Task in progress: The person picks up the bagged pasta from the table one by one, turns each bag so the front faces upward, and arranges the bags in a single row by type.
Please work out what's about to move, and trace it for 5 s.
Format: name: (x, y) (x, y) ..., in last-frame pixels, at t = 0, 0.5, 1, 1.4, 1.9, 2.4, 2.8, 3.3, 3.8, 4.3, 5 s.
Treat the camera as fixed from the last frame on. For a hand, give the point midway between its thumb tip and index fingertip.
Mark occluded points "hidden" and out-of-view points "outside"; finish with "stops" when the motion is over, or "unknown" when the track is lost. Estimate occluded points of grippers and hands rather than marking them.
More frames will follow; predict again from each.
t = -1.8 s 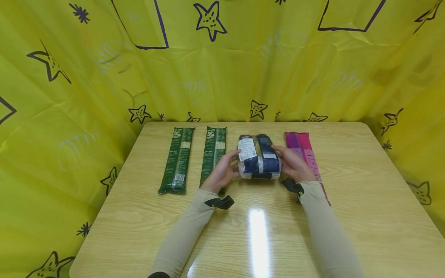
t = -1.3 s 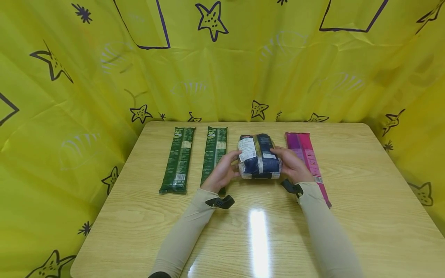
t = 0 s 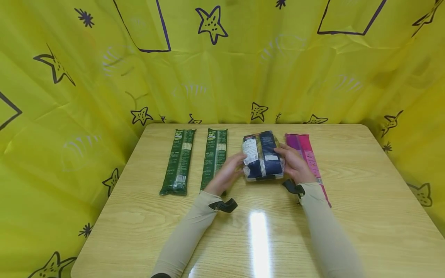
blue and clear Agnesi pasta bag: (263, 156) (267, 155) (270, 154) (269, 154) (265, 153) (259, 152) (253, 151) (248, 152) (246, 153) (243, 152) (242, 153)
left hand: (249, 156) (254, 158) (258, 156) (259, 156) (259, 158) (255, 155) (248, 150) (243, 147) (242, 148) (239, 149) (236, 148)
right hand: (281, 145) (285, 143) (289, 140) (287, 139) (280, 137) (276, 138) (267, 139) (263, 143) (261, 144) (266, 142) (276, 141)

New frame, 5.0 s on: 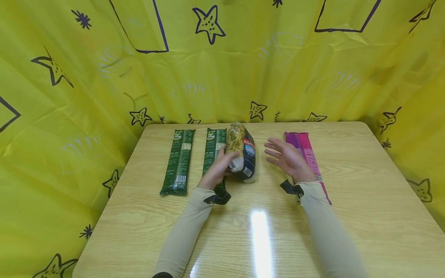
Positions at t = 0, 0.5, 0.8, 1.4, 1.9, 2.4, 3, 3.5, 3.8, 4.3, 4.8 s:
blue and clear Agnesi pasta bag: (241, 152) (242, 152) (241, 152) (242, 153) (244, 154) (246, 156) (248, 156) stops
left hand: (235, 148) (235, 148) (234, 149) (237, 150) (239, 150) stops
right hand: (275, 140) (271, 146) (265, 149) (264, 151) (265, 150) (263, 151) (266, 146) (271, 144) stops

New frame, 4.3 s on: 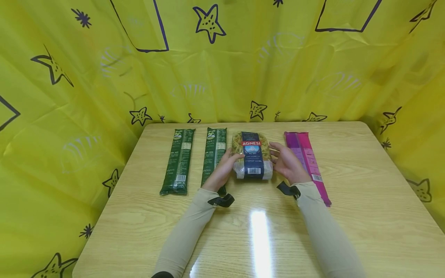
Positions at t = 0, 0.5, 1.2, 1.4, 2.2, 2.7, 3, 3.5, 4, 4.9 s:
right hand: (273, 143) (273, 143) (276, 142) (278, 142) (278, 137) (264, 127) (251, 130) (238, 139) (227, 149) (225, 155)

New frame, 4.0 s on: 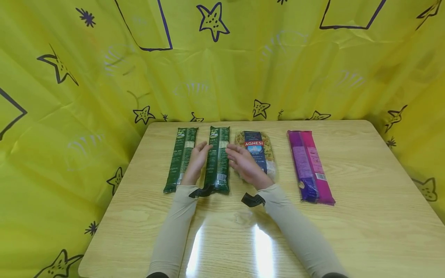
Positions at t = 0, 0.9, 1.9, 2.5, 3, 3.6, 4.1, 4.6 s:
left hand: (212, 143) (212, 147) (215, 149) (217, 150) (218, 150) (214, 149) (218, 149) (220, 150)

